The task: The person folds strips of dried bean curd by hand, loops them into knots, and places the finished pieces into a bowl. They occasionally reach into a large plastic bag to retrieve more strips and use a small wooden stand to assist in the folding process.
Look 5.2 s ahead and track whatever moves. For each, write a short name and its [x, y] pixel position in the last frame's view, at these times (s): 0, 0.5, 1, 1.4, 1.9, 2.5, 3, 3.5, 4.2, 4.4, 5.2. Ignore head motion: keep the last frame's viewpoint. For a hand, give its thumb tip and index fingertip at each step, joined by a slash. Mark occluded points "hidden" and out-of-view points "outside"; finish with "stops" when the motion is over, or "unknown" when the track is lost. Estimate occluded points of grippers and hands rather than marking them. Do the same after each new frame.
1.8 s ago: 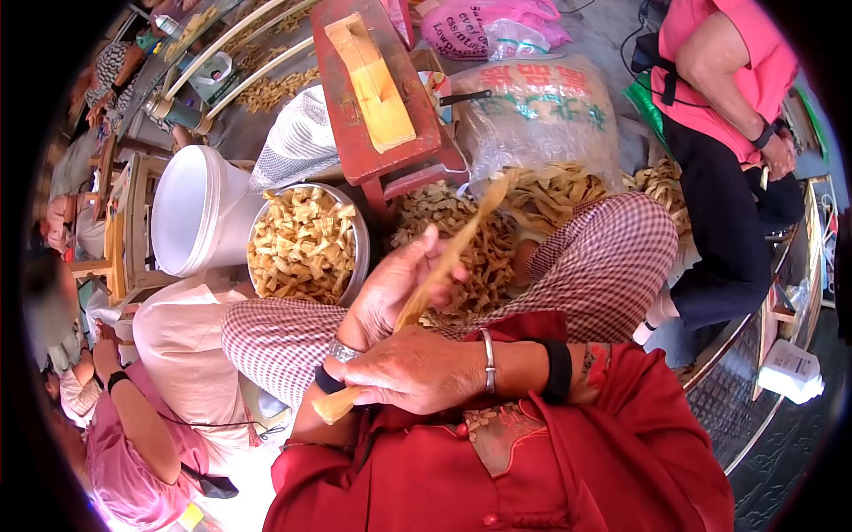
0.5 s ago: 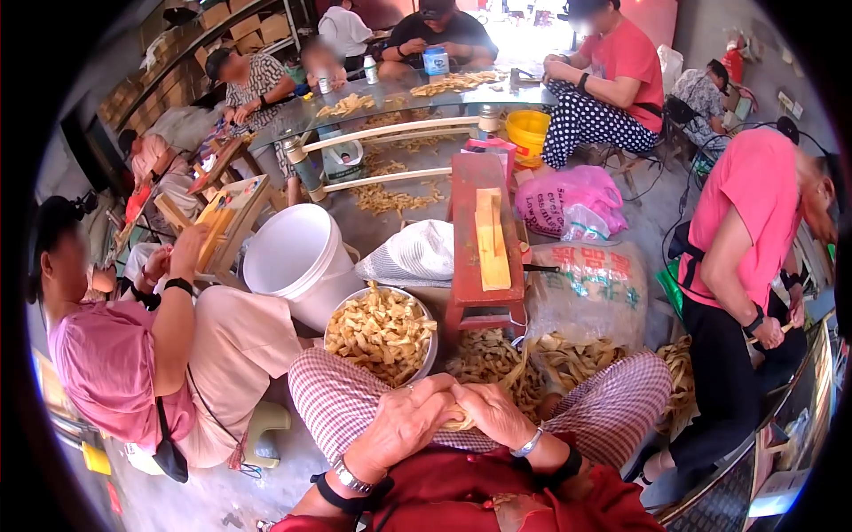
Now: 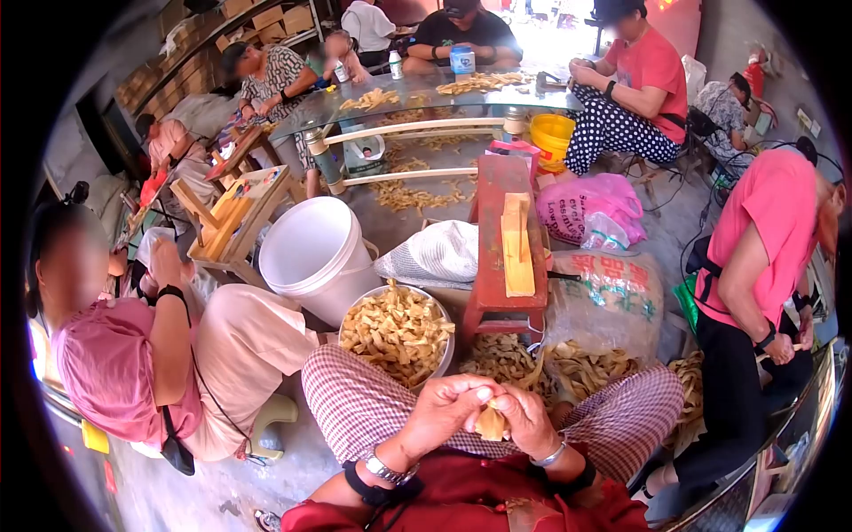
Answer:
dried bean curd strip: [491, 420] [514, 390] [506, 392] [497, 374] [486, 359] [492, 360] [476, 355] [472, 302] [505, 334] [504, 343] [506, 256]
dried bean curd strip: hidden hidden hidden hidden hidden hidden hidden [589, 332] [564, 348] [568, 356] [555, 258]
left hand: [487, 391]/[499, 391] [526, 394]/[520, 354] [493, 364]/[521, 378] [465, 336]/[497, 353] [461, 319]/[490, 342] [501, 351]/[505, 354] [456, 331]/[458, 333] [457, 281]/[478, 296] [525, 343]/[524, 336] [517, 346]/[516, 340] [521, 254]/[521, 254]
right hand: [499, 396]/[489, 405] [532, 367]/[516, 385] [545, 366]/[527, 363] [563, 367]/[549, 382] [522, 385]/[524, 402] [522, 389]/[526, 396] [530, 394]/[532, 404] [578, 338]/[579, 341] [534, 350]/[532, 351] [536, 360]/[535, 364] [536, 250]/[538, 256]

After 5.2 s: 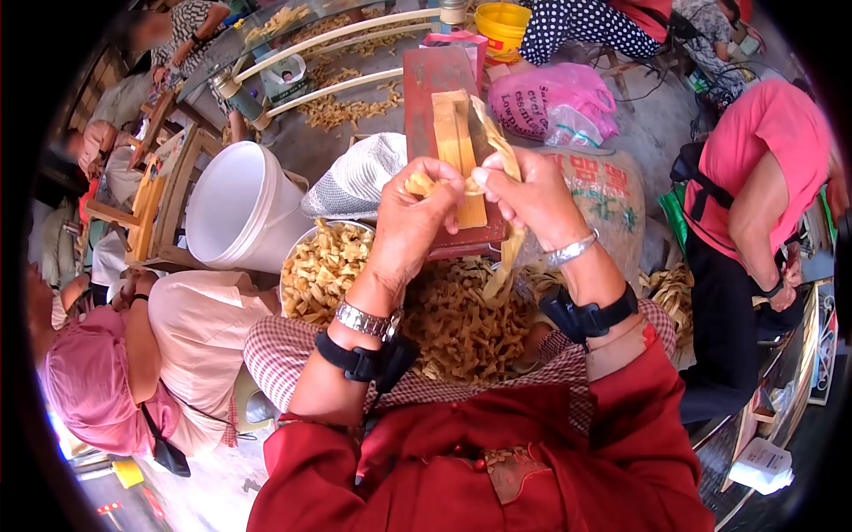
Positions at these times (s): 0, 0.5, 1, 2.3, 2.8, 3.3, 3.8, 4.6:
dried bean curd strip: [437, 185] [441, 151] [438, 149] hidden hidden hidden hidden hidden
dried bean curd strip: [511, 180] [505, 151] [501, 147] [521, 208] [423, 341] [450, 323] [429, 355] [443, 356]
left hand: [459, 181]/[459, 181] [449, 146]/[449, 143] [445, 142]/[443, 139] [448, 331]/[440, 323] [432, 291]/[447, 305] [449, 344]/[452, 335] [438, 348]/[436, 338] [437, 341]/[455, 323]
right hand: [481, 172]/[486, 178] [482, 141]/[481, 147] [480, 142]/[476, 144] [527, 209]/[510, 215] [439, 363]/[416, 356] [462, 303]/[451, 316] [447, 341]/[439, 348] [471, 323]/[455, 320]

